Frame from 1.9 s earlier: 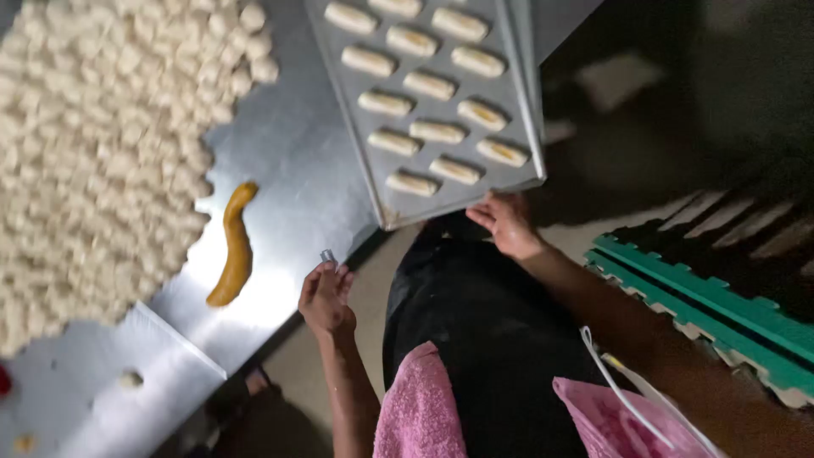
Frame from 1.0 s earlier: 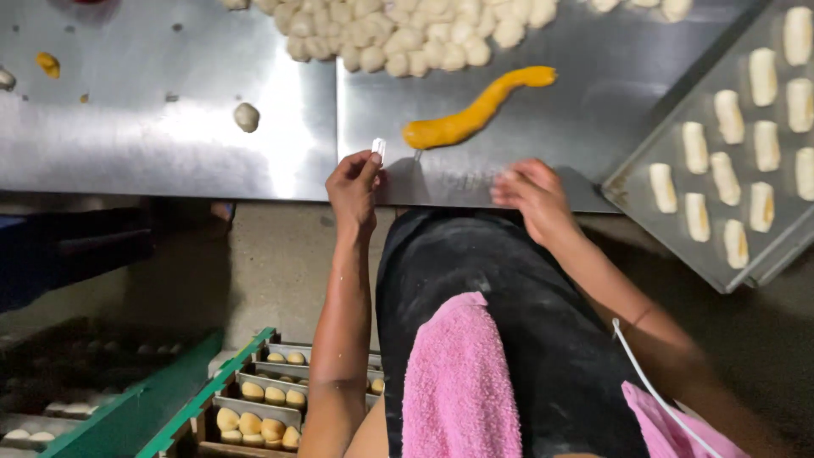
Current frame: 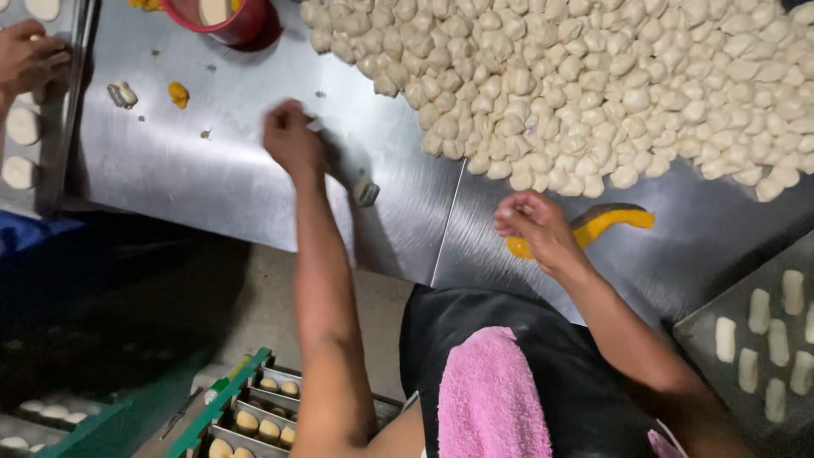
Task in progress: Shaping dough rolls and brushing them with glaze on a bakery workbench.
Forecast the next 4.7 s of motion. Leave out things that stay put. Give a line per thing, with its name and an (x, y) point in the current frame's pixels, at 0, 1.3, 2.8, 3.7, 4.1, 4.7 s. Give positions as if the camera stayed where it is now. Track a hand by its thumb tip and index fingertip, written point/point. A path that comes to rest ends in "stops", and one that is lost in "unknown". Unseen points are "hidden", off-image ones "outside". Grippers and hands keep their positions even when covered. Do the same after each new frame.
red plastic glaze dipper: (216, 13) (528, 197) outside (714, 329) (638, 357) (669, 333)
yellow-handled brush: (223, 6) (587, 212) outside outside outside outside
left hand: (294, 105)/(294, 104) (497, 239)/(502, 244) (805, 387)/(796, 390) (746, 397)/(740, 402) (683, 431)/(676, 441) (715, 405)/(703, 409)
right hand: (505, 212)/(504, 209) (616, 268)/(652, 219) outside outside outside outside

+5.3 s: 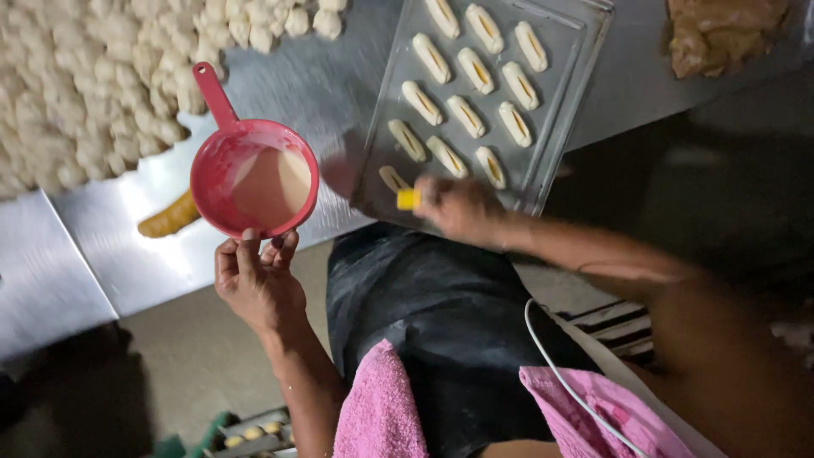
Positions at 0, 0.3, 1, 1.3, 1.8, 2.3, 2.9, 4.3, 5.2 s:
red plastic glaze dipper: (254, 179) (182, 90) outside outside outside (78, 129) (26, 268) outside outside
yellow-handled brush: (410, 198) outside (446, 42) (515, 96) (486, 147) (502, 171) (476, 208) outside hidden
left hand: (248, 233)/(243, 243) (202, 174)/(202, 179) (149, 75)/(147, 80) (147, 83)/(145, 93) (126, 103)/(127, 110) (148, 186)/(144, 193) (124, 269)/(118, 277) outside (348, 207)/(347, 192)
right hand: (423, 207)/(424, 195) outside (432, 54)/(442, 47) (541, 108)/(519, 94) (460, 153)/(471, 148) (514, 190)/(507, 189) (463, 210)/(474, 210) (153, 241)/(158, 226) (450, 238)/(455, 232)

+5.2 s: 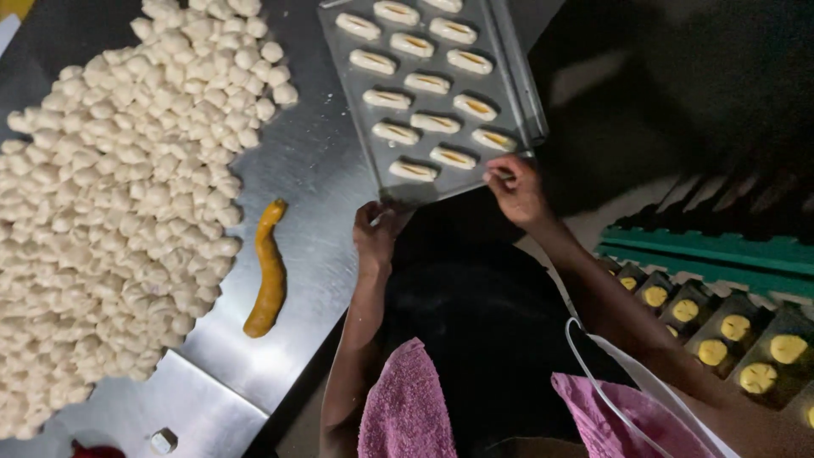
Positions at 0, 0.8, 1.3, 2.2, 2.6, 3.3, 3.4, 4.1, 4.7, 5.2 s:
baking tray of slit dough rolls: (426, 87) (420, 85) (581, 16) (803, 1) outside outside outside hidden hidden hidden
rope of yellow filling: (271, 267) (271, 267) (271, 267) (271, 267) (271, 267) (271, 267) (271, 267) (271, 267) (271, 267) (312, 245)
left hand: (390, 212)/(382, 203) (345, 186)/(351, 164) (489, 123)/(491, 114) (627, 104)/(645, 99) (607, 88)/(608, 86) outside outside (779, 4)/(765, 2) (525, 156)/(516, 151) (344, 243)/(303, 241)
right hand: (483, 178)/(485, 172) (506, 187)/(502, 152) (579, 203)/(580, 165) (811, 241)/(777, 226) outside/(788, 242) outside/(742, 145) outside/(742, 125) (790, 26)/(772, 17) (545, 125)/(531, 117) (302, 225)/(269, 205)

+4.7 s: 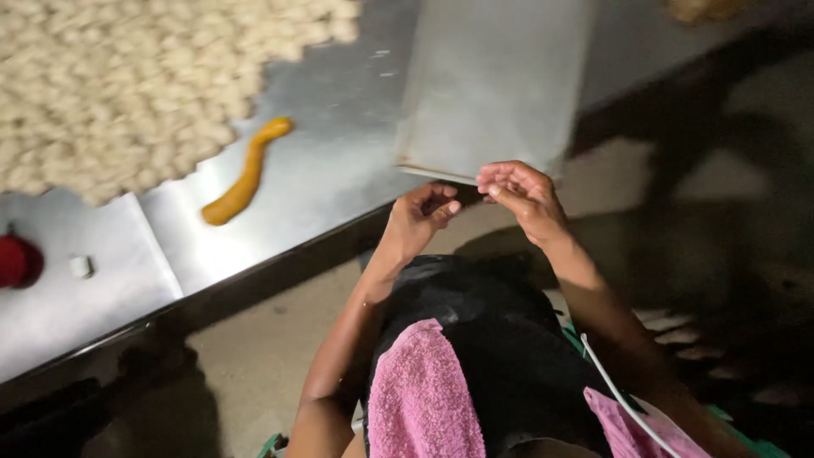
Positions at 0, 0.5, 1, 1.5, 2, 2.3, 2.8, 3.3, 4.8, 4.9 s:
rope of yellow filling: (251, 174) (217, 156) (230, 147) (252, 161) (237, 136) (236, 134) (227, 137) (236, 137) stops
white dough piece: hidden hidden hidden hidden (122, 112) (46, 110) (196, 206) (236, 108) (344, 137) (350, 143)
left hand: (455, 205)/(454, 195) (261, 176)/(222, 149) (273, 174)/(231, 142) (245, 182)/(234, 159) (135, 125)/(134, 118) (75, 112)/(46, 99) (192, 206)/(195, 198) (233, 120)/(236, 107) (337, 147)/(335, 117) (332, 152)/(332, 130)
right hand: (492, 189)/(486, 172) (227, 133)/(203, 93) (273, 158)/(251, 124) (309, 143)/(288, 120) (295, 121)/(290, 103) (286, 109)/(280, 93) (278, 106)/(273, 104) (278, 119)/(274, 104) (364, 142)/(347, 128) (358, 146)/(338, 132)

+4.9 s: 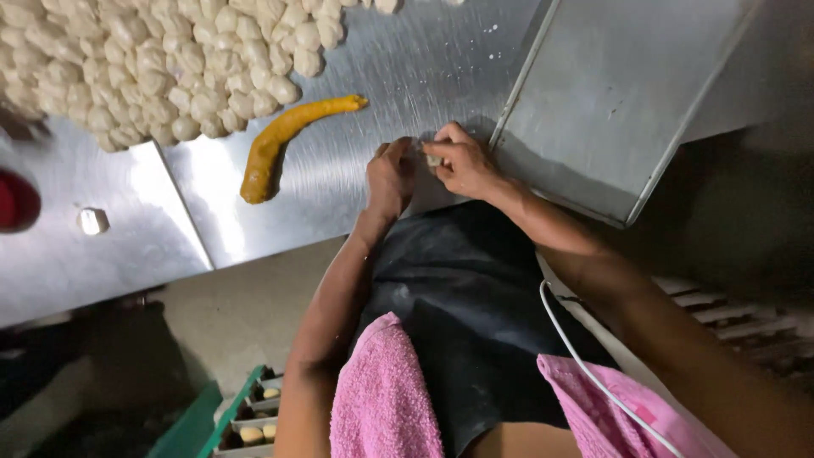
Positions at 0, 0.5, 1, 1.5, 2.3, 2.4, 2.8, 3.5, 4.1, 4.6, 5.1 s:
white dough piece: (430, 155) (427, 157) (435, 105) (428, 113) (424, 121) (421, 118) (420, 119) hidden hidden hidden hidden
left hand: (405, 161)/(410, 138) (398, 162)/(399, 143) (460, 183)/(452, 128) (414, 203)/(411, 165) (334, 217)/(325, 199) (327, 214)/(318, 192) (307, 213)/(299, 198) (299, 206)/(294, 190) (303, 206)/(300, 192) (311, 210)/(308, 197) (291, 217)/(289, 201)
right hand: (440, 161)/(421, 144) (430, 148)/(424, 144) (414, 69)/(433, 71) (396, 67)/(414, 12) (400, 75)/(423, 86) (395, 68)/(416, 77) (395, 65)/(416, 78) (403, 77)/(426, 98) (402, 77)/(421, 91) (402, 83)/(424, 89) (388, 118)/(420, 58)

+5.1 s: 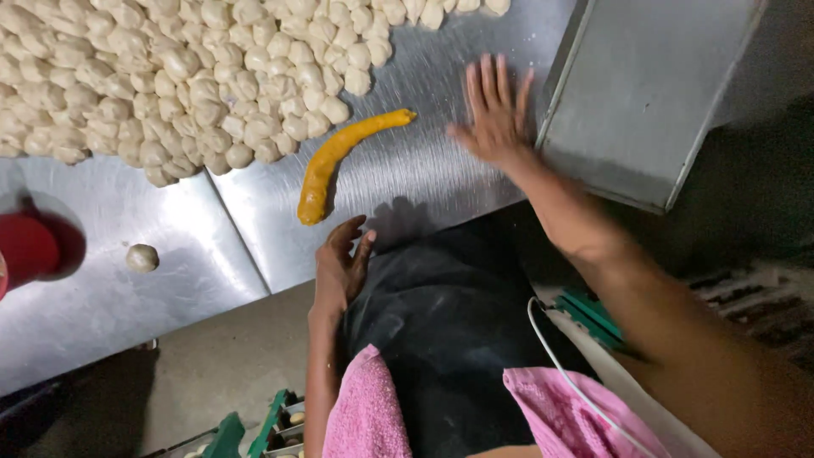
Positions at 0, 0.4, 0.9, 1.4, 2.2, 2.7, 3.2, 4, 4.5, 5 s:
white dough piece: hidden (481, 176) (617, 80) outside outside stops
white dough piece: hidden hidden hidden hidden (278, 109) (296, 146) (321, 270) (427, 151) (452, 149) (449, 143)
small piece of yellow filling: hidden hidden hidden hidden hidden hidden hidden (435, 150) (450, 148) (450, 140)
left hand: (371, 233)/(362, 218) (378, 230)/(368, 211) (448, 204)/(431, 190) (471, 209)/(447, 198) (288, 106)/(271, 86) (307, 147)/(295, 139) (311, 273)/(303, 260) (426, 160)/(430, 139) (442, 145)/(437, 145) (454, 167)/(457, 155)
right hand: (449, 127)/(474, 68) (480, 191)/(490, 156) (636, 76)/(614, 61) outside (614, 133)/(624, 120) (442, 137)/(442, 121) (395, 124)/(394, 120) (441, 149)/(433, 121) (464, 161)/(460, 135) (466, 151)/(462, 147)

